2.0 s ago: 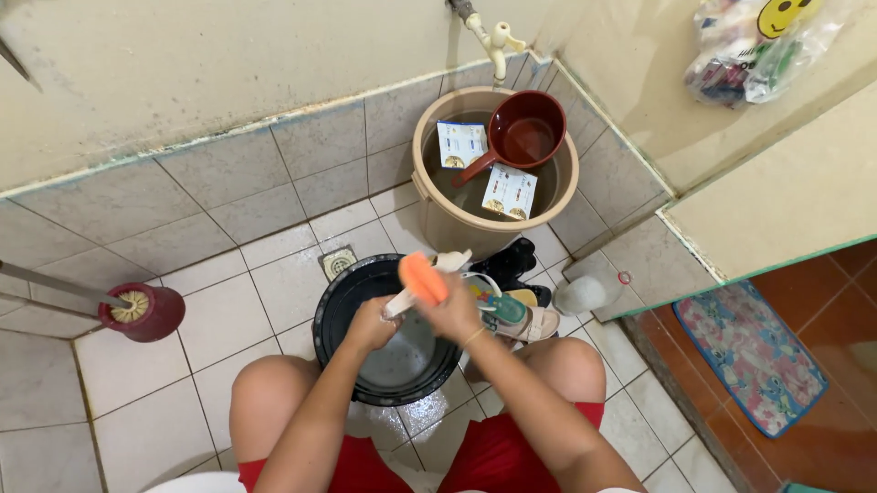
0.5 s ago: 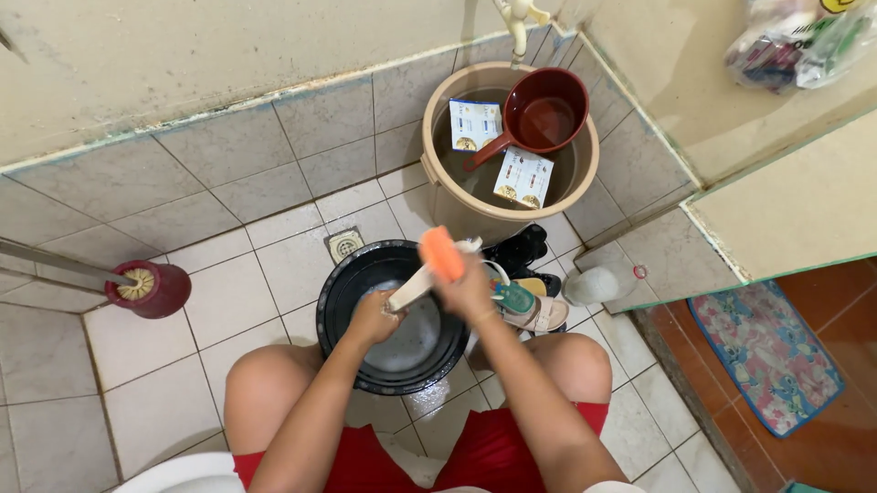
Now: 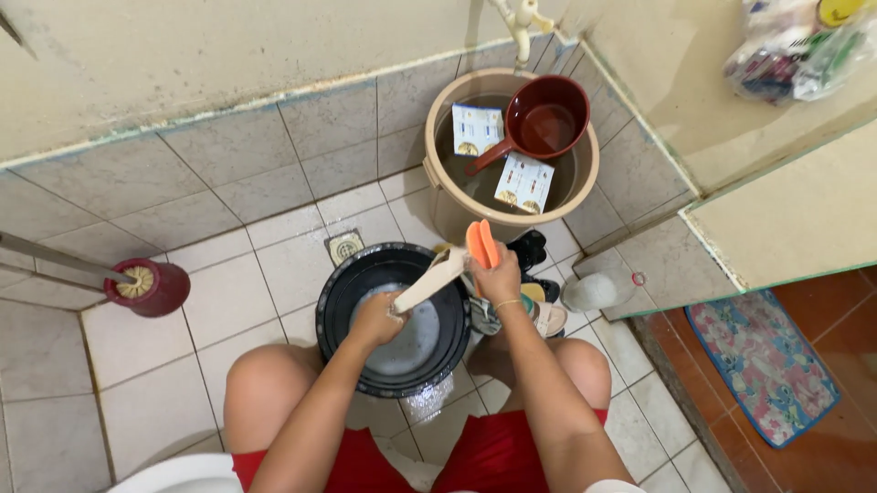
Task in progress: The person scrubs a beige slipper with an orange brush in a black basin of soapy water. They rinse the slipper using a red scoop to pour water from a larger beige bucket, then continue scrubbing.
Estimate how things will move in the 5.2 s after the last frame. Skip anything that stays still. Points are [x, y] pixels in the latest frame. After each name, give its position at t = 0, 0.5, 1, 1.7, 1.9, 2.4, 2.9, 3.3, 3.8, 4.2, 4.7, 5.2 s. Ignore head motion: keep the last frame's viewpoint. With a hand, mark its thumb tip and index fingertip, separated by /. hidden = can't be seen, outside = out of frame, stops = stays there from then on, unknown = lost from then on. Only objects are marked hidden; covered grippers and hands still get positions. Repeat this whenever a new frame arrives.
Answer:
orange scrub brush: [481, 246] [458, 254] [410, 298] [513, 270] [505, 275] [488, 292] [406, 293] [482, 272] [478, 250] [476, 257] [433, 283] [495, 260]
beige slide slipper: [430, 281] [427, 280] [448, 274] [439, 288] [431, 298] [427, 294] [437, 286] [424, 300] [426, 296] [427, 285] [440, 291] [435, 282]
left hand: [409, 310]/[411, 297] [409, 313]/[412, 301] [405, 316]/[411, 300] [415, 320]/[414, 298] [410, 300]/[406, 294] [400, 297]/[395, 290] [394, 297]/[398, 286] [382, 297]/[392, 288] [406, 312]/[400, 296] [395, 308]/[400, 284] [403, 317]/[407, 295] [396, 304]/[399, 286]
right hand: [462, 263]/[481, 247] [448, 273]/[471, 255] [416, 313]/[425, 285] [507, 259]/[516, 250] [496, 263]/[505, 253] [470, 293]/[496, 281] [412, 309]/[426, 280] [472, 279]/[490, 259] [464, 256]/[487, 236] [456, 273]/[478, 252] [425, 305]/[443, 284] [481, 264]/[502, 247]

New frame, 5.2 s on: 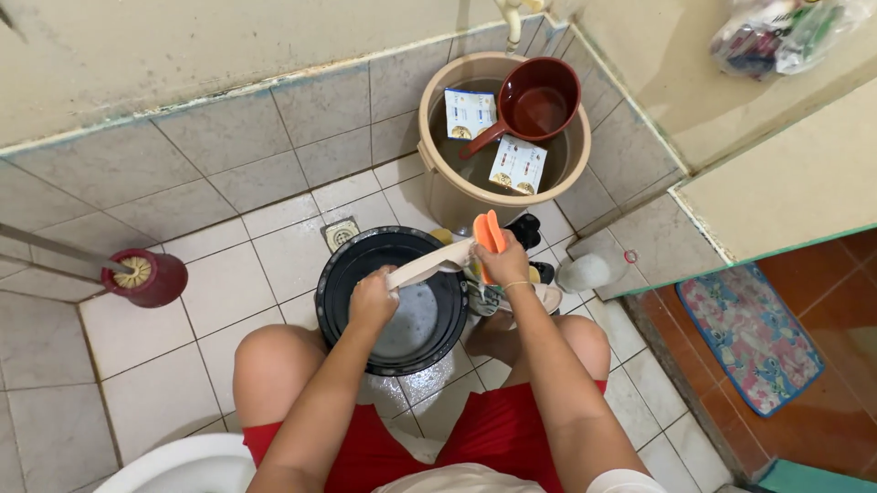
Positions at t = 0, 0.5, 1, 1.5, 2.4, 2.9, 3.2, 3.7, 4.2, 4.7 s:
orange scrub brush: [488, 241] [482, 244] [488, 265] [463, 269] [445, 258] [454, 250] [457, 255] [480, 262] [436, 276] [479, 271]
beige slide slipper: [430, 264] [429, 269] [426, 260] [428, 278] [387, 284] [389, 276] [391, 279] [400, 286] [385, 289] [434, 269]
left hand: [393, 287]/[395, 270] [387, 297]/[393, 275] [393, 282]/[393, 269] [425, 288]/[410, 262] [409, 278]/[405, 263] [400, 277]/[398, 261] [405, 283]/[405, 265] [412, 285]/[412, 269] [408, 292]/[409, 270] [438, 277]/[428, 259]
right hand: [474, 245]/[494, 229] [469, 248]/[487, 233] [498, 252]/[481, 242] [474, 263]/[455, 257] [433, 283]/[449, 249] [434, 268]/[457, 231] [441, 275]/[461, 239] [457, 274]/[482, 237] [426, 301]/[445, 256] [476, 263]/[481, 240]

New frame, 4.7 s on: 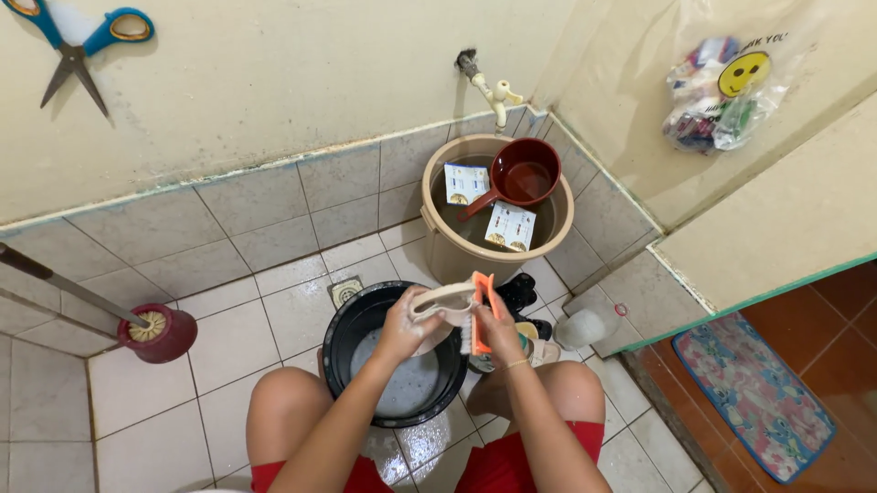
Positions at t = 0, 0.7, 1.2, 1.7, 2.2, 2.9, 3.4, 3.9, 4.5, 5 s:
orange scrub brush: [480, 312] [485, 308] [487, 320] [485, 300] [466, 291] [484, 293] [445, 320] [444, 322] [439, 315] [468, 307]
beige slide slipper: [438, 307] [434, 315] [445, 310] [437, 319] [430, 320] [433, 317] [429, 336] [423, 324] [460, 314] [440, 322]
left hand: [442, 314]/[433, 298] [421, 319]/[436, 295] [429, 317]/[432, 298] [408, 338]/[419, 313] [406, 336]/[416, 315] [399, 341]/[411, 318] [406, 335]/[409, 321] [390, 333]/[395, 325] [411, 335]/[411, 328] [421, 341]/[419, 327]
right hand: [476, 304]/[481, 284] [470, 313]/[486, 280] [478, 311]/[491, 294] [464, 301]/[478, 281] [454, 305]/[469, 283] [468, 301]/[487, 287] [435, 329]/[451, 302] [436, 334]/[453, 301] [424, 324]/[446, 289] [455, 315]/[474, 297]

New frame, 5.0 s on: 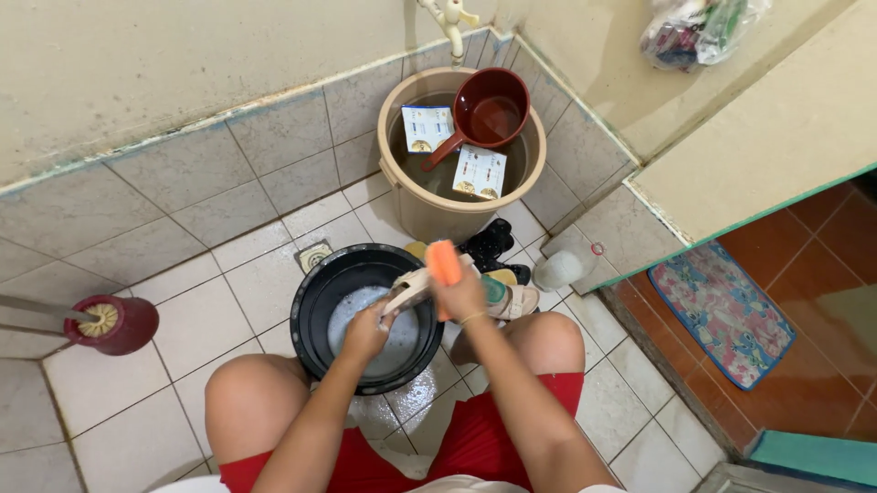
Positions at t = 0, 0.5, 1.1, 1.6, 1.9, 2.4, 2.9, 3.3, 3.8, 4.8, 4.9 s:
orange scrub brush: [443, 268] [416, 278] [456, 260] [434, 261] [447, 258] [454, 260] [476, 265] [509, 265] [491, 264] stops
beige slide slipper: [415, 286] [427, 271] [407, 278] [407, 276] [408, 278] [411, 277] [426, 275] [468, 256] [472, 259] [470, 245] [470, 245]
red water scoop: [491, 108] [491, 108] [491, 108] [491, 108] [491, 108] [491, 108] [491, 108] [491, 108] [491, 108] [493, 113] [499, 124]
left hand: [396, 308]/[393, 293] [395, 309]/[392, 300] [389, 300]/[384, 286] [390, 302]/[389, 288] [392, 303]/[389, 290] [393, 302]/[389, 289] [401, 299]/[396, 283] [453, 276]/[457, 262] [471, 251]/[472, 247] [483, 143]/[471, 147] [483, 150]/[471, 161]
right hand: [429, 279]/[448, 256] [408, 295]/[423, 258] [442, 256]/[462, 237] [420, 274]/[437, 247] [434, 264]/[451, 242] [434, 267]/[452, 246] [460, 253]/[477, 235] [506, 253]/[505, 246] [491, 248]/[481, 246] stops

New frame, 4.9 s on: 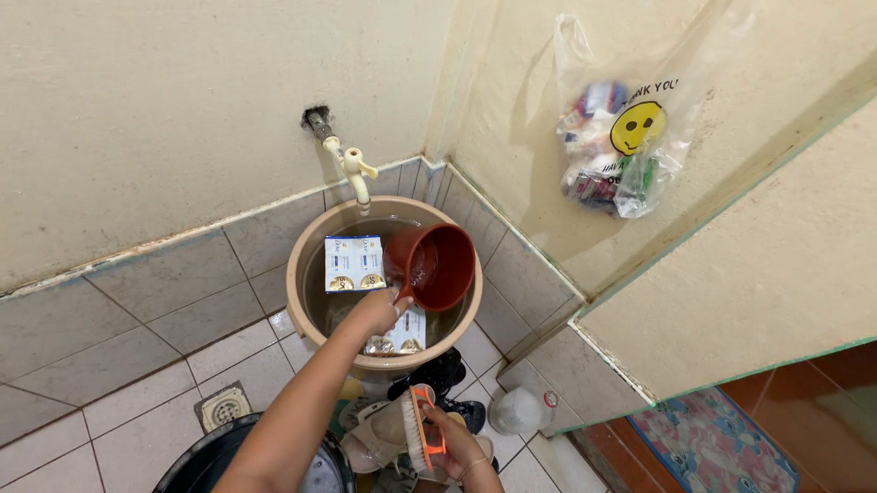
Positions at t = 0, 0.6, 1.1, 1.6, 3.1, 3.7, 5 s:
orange scrub brush: [422, 426] [423, 425] [435, 412] [418, 414] [467, 429] [451, 447] [409, 444]
red water scoop: [432, 266] [413, 295] [410, 314] [385, 320] [381, 291] [394, 279] [394, 279]
left hand: [410, 300]/[400, 308] [407, 333]/[395, 333] [392, 364]/[386, 354] [362, 394]/[350, 377] [374, 357]/[387, 366] [361, 449]/[360, 450] [347, 468]/[351, 479]
right hand: [426, 403]/[414, 408] [428, 402]/[416, 410] [433, 386]/[424, 388] [404, 385]/[408, 368] [464, 404]/[452, 399] [435, 442]/[419, 445] [402, 447]/[395, 447]

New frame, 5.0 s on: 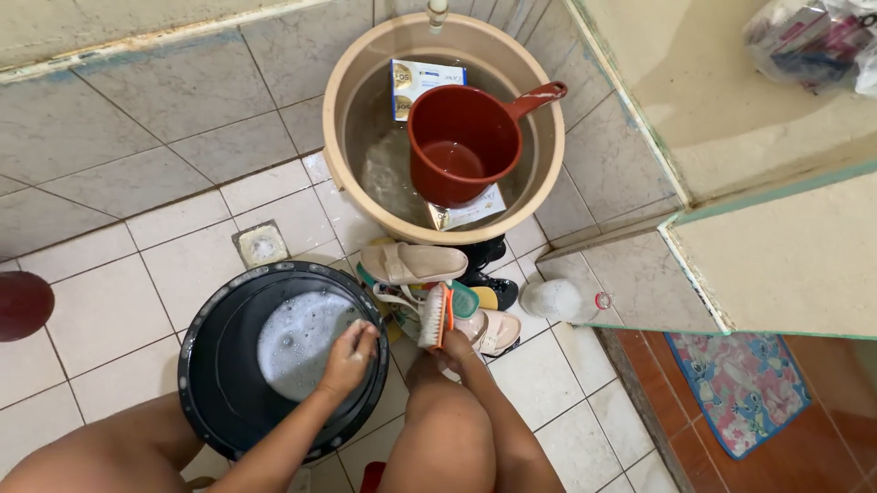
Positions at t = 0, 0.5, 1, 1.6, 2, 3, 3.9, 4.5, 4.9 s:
orange scrub brush: [436, 315] [461, 337] [322, 342] [307, 318] [313, 334] [353, 292] [410, 332] [377, 314] [292, 367]
green flip-flop with off-white sole: [393, 304] [392, 325] [271, 348] hidden hidden [249, 311] [268, 354] [287, 353] [320, 359]
left hand: [374, 328]/[377, 337] [351, 346]/[352, 353] [264, 343]/[255, 334] [306, 341]/[304, 325] [320, 352]/[319, 333] [279, 310]/[288, 282] [290, 344]/[301, 332] [267, 326]/[273, 319] [292, 356]/[290, 329]
right hand: [429, 317]/[421, 315] [451, 365]/[456, 350] [318, 376]/[329, 360] [320, 314]/[331, 313] [328, 333]/[326, 340] [368, 292]/[366, 274] [389, 332]/[395, 318] [357, 341]/[398, 303] [295, 388]/[324, 344]

